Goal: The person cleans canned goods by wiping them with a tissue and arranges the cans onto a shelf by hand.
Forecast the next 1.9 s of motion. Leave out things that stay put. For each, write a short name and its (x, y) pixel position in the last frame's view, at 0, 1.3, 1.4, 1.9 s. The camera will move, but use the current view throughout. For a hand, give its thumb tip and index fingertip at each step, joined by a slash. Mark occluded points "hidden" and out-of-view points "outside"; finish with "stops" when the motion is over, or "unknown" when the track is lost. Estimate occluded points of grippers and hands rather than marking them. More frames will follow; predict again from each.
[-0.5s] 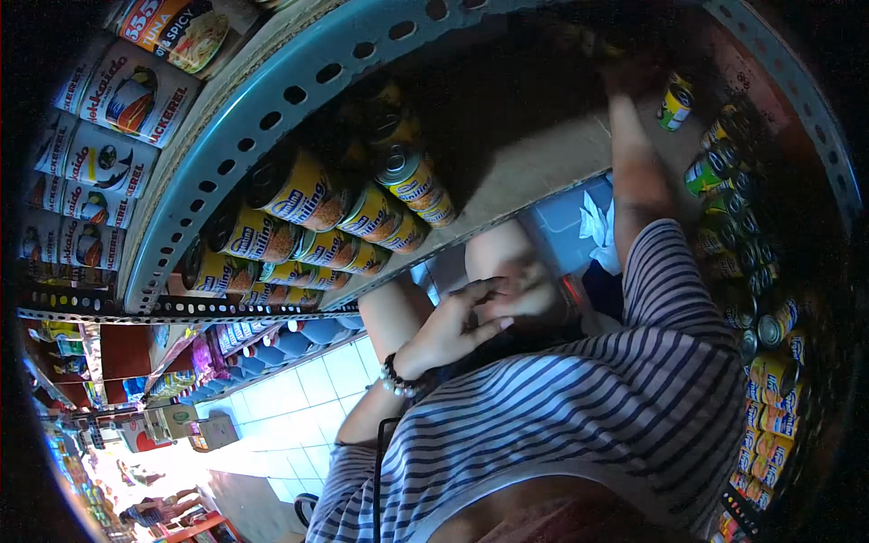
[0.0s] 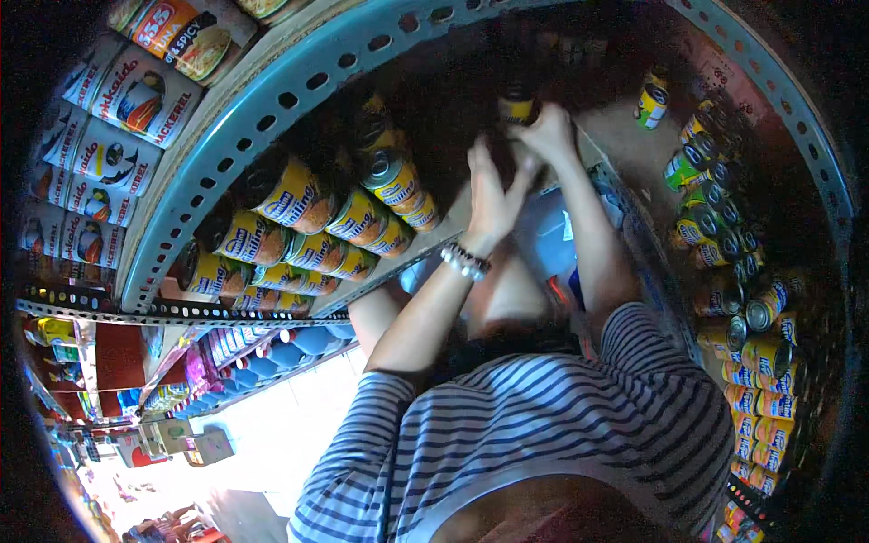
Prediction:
yellow-labeled food can: (516, 105) (517, 142) stops
yellow-labeled food can: hidden (542, 92) (524, 102) (521, 102)
right hand: (508, 124)/(526, 95) (535, 102)/(545, 78) (517, 115)/(524, 78) (514, 125)/(521, 86)

